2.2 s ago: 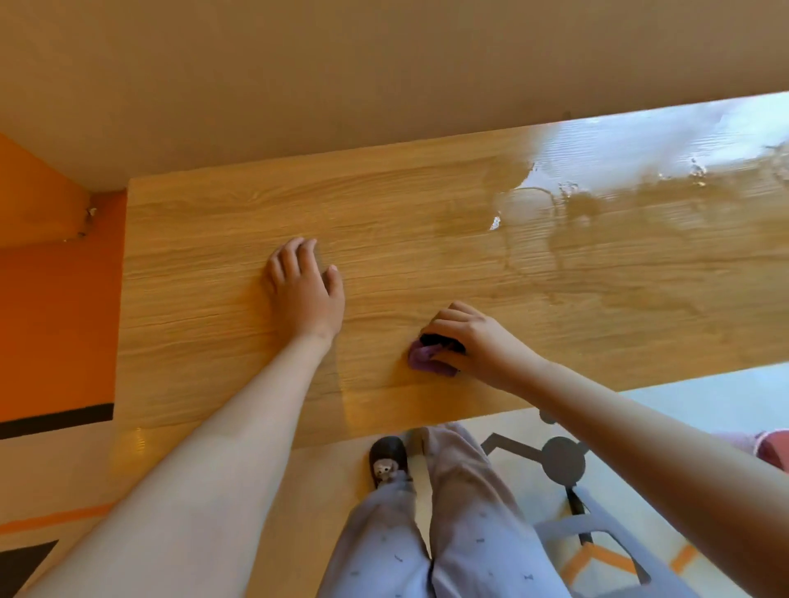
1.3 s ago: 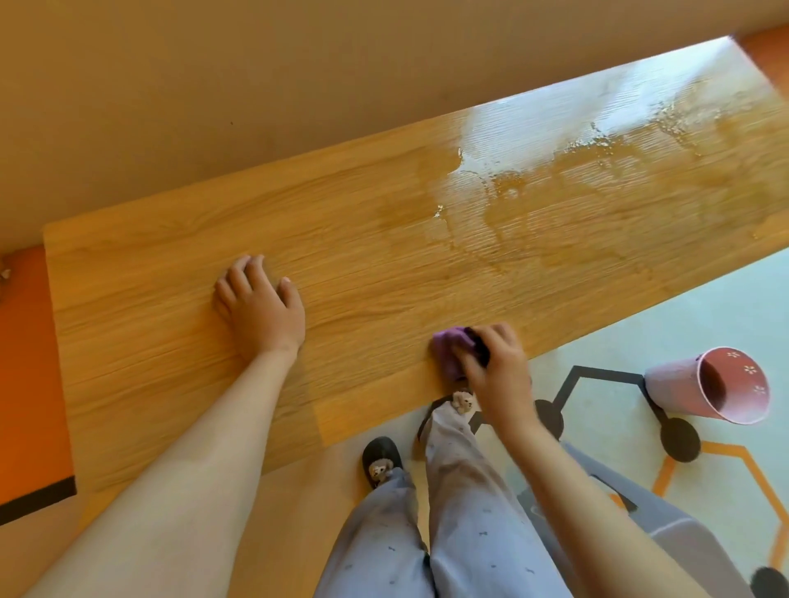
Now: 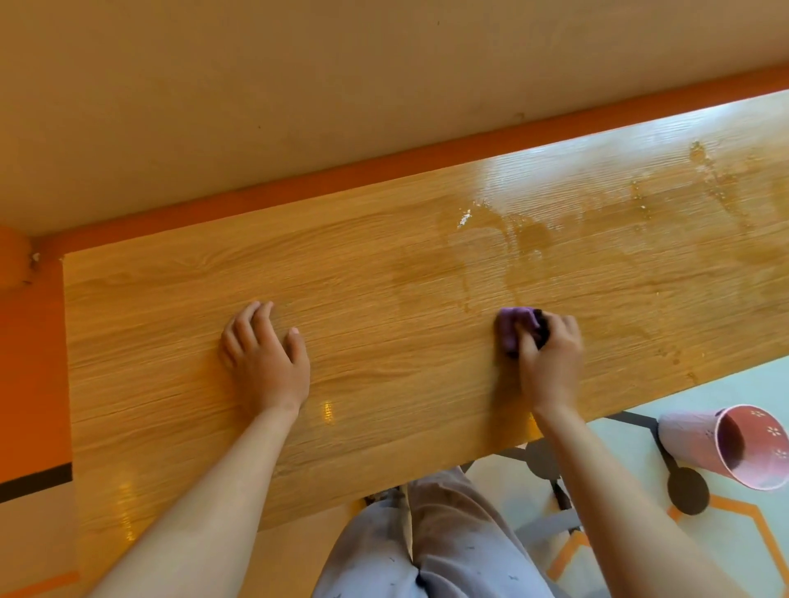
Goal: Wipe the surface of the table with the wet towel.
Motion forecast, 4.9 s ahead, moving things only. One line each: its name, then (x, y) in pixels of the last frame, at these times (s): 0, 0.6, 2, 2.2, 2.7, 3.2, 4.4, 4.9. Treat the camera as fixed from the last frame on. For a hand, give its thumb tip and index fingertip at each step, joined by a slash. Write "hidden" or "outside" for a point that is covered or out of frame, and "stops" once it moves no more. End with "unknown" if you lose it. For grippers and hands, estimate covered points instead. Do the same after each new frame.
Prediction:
purple and black towel: (521, 329) (502, 305) (434, 235) (466, 224) (494, 200) (479, 183) (489, 160) (492, 190)
left hand: (289, 332)/(267, 308) (289, 330)/(266, 309) (289, 331)/(269, 312) (289, 330)/(269, 312) (290, 332)/(269, 313) (380, 280)/(364, 260) (381, 280)/(357, 258) (411, 300)/(381, 274)
right hand: (524, 328)/(528, 323) (505, 304)/(508, 299) (438, 227)/(438, 224) (469, 219)/(473, 215) (498, 194)/(502, 191) (483, 177)/(482, 173) (489, 148)/(486, 142) (489, 184)/(480, 173)

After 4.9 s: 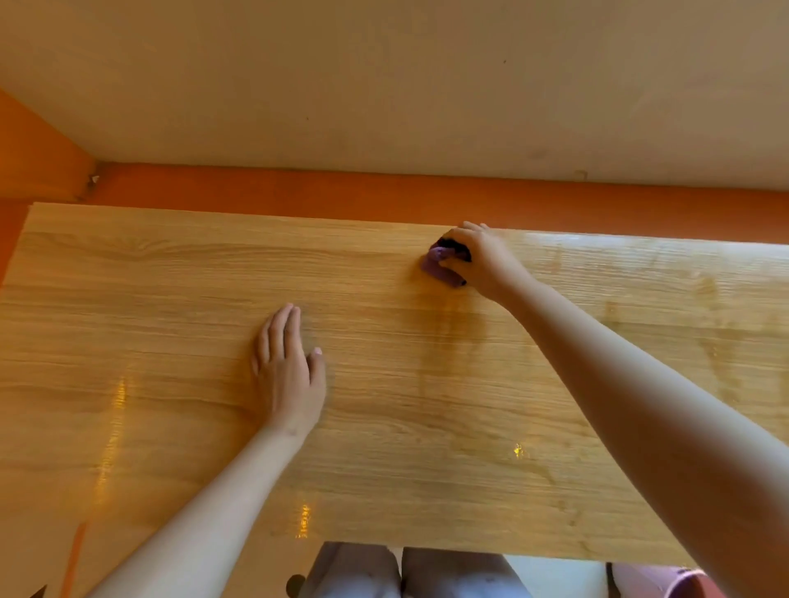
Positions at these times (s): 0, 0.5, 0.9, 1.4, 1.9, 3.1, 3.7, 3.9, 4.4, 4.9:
purple and black towel: (446, 261) (412, 369) (412, 293) (400, 515) (403, 518) (546, 506) (559, 458) (422, 434) (517, 402) (566, 365)
left hand: (314, 350)/(295, 312) (349, 391)/(342, 350) stops
right hand: (442, 255)/(441, 240) (405, 364)/(399, 349) (408, 285)/(407, 269) (394, 515)/(391, 492) (398, 511)/(406, 494) (549, 507)/(552, 501) (560, 450)/(565, 450) (424, 429)/(429, 421) (517, 396)/(521, 393) (566, 357)/(580, 358)

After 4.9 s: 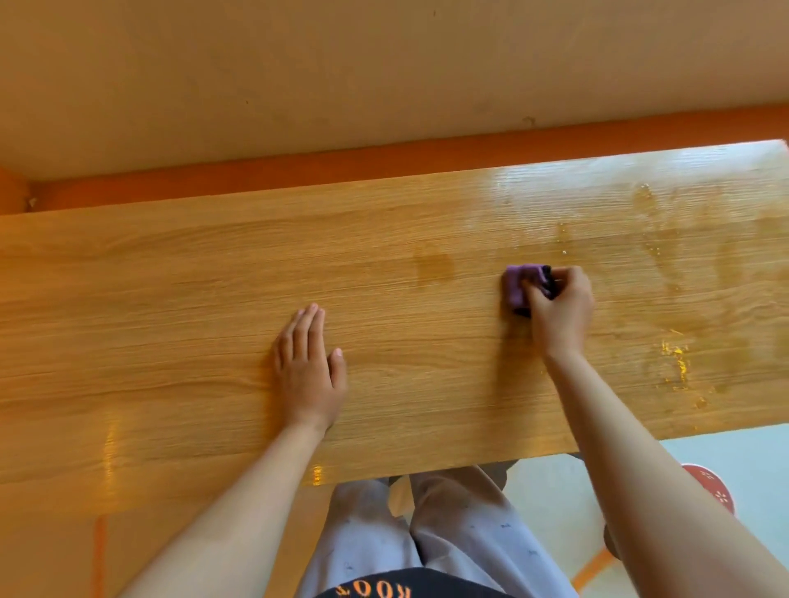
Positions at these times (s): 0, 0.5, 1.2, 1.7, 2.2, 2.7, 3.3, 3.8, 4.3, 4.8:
purple and black towel: (529, 287) (433, 281) (465, 246) (409, 235) (474, 197) (526, 178) (513, 168) (537, 208) (522, 200) (537, 300)
left hand: (334, 350)/(320, 313) (335, 349)/(319, 311) (344, 325)/(332, 296) (382, 270)/(368, 240) (383, 268)/(369, 240) (383, 268)/(368, 239) (385, 265)/(368, 240) (466, 337)/(448, 307) stops
right hand: (527, 279)/(541, 279) (434, 273)/(442, 273) (468, 239)/(476, 238) (411, 230)/(417, 225) (473, 192)/(481, 187) (530, 170)/(537, 169) (517, 157)/(517, 154) (532, 203)/(526, 191) (515, 195)/(511, 182) (532, 298)/(525, 284)

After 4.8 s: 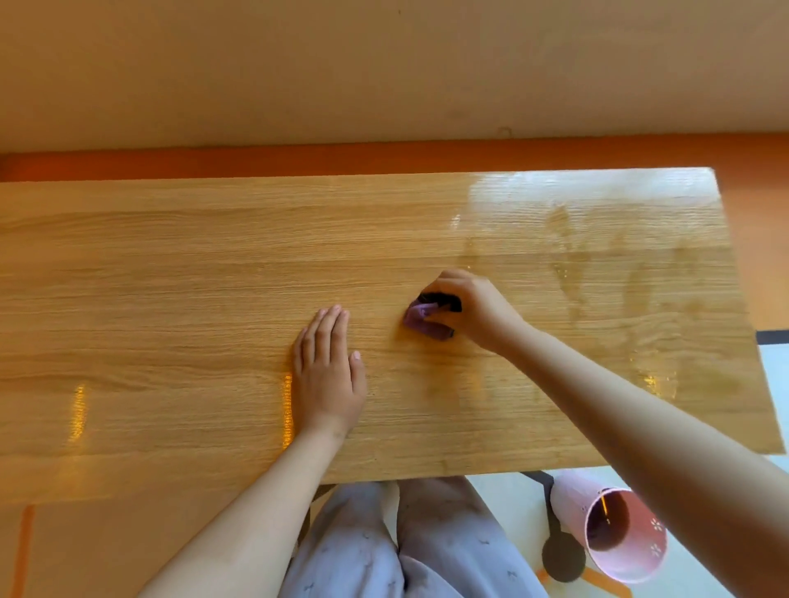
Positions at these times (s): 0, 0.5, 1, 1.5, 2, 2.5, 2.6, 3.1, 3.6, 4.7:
purple and black towel: (430, 316) (446, 346) (412, 454) (417, 461) (603, 455) (520, 413) (596, 416) (478, 375) (434, 351) (489, 288)
right hand: (424, 313)/(421, 298) (439, 341)/(446, 324) (408, 448)/(415, 437) (418, 454)/(425, 447) (607, 449)/(612, 449) (522, 409)/(529, 404) (593, 408)/(601, 408) (480, 372)/(483, 366) (437, 347)/(439, 343) (488, 283)/(492, 280)

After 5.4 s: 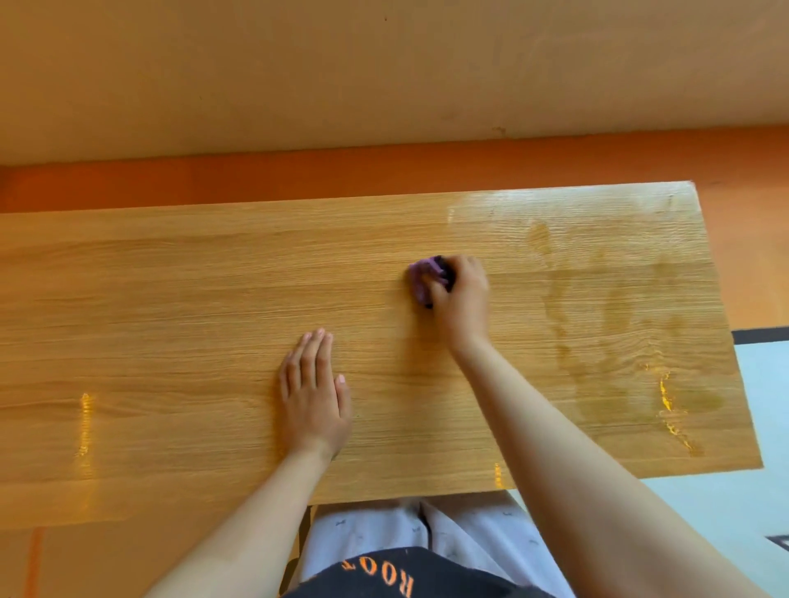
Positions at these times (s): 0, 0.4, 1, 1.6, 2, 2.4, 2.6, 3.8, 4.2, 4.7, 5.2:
purple and black towel: (429, 280) (541, 247) (486, 229) (487, 196) (595, 194) (576, 230) (595, 230) (573, 336) (527, 444) (493, 388) (537, 461)
left hand: (338, 375)/(326, 338) (356, 360)/(340, 326) (431, 318)/(408, 283) (430, 317)/(408, 283) (431, 315)/(408, 282) (433, 315)/(409, 281) (432, 315)/(410, 282) (432, 316)/(412, 281) (433, 318)/(414, 282) (432, 318)/(413, 283) (433, 318)/(418, 288)
right hand: (433, 276)/(436, 271) (541, 242)/(547, 236) (490, 224)/(491, 219) (493, 192)/(492, 184) (594, 192)/(598, 187) (578, 227)/(580, 221) (594, 228)/(594, 221) (568, 330)/(572, 314) (527, 437)/(527, 426) (494, 383)/(502, 378) (540, 454)/(547, 450)

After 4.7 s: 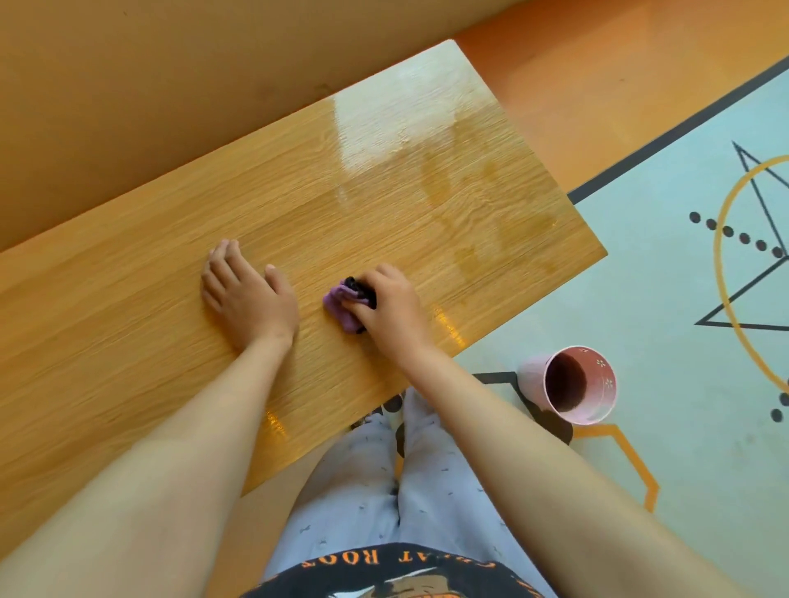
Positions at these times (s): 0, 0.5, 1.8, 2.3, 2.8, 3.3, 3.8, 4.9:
purple and black towel: (350, 305) (420, 348) (571, 237) (557, 216) (454, 225) (406, 211) (409, 184) (447, 108)
left hand: (267, 271)/(232, 247) (266, 270)/(239, 249) (364, 231)/(342, 195) (363, 232)/(342, 197) stops
right hand: (347, 299)/(355, 291) (418, 340)/(424, 334) (573, 231)/(576, 227) (558, 212)/(560, 208) (459, 221)/(456, 212) (406, 206)/(408, 201) (412, 182)/(411, 172) (447, 100)/(453, 100)

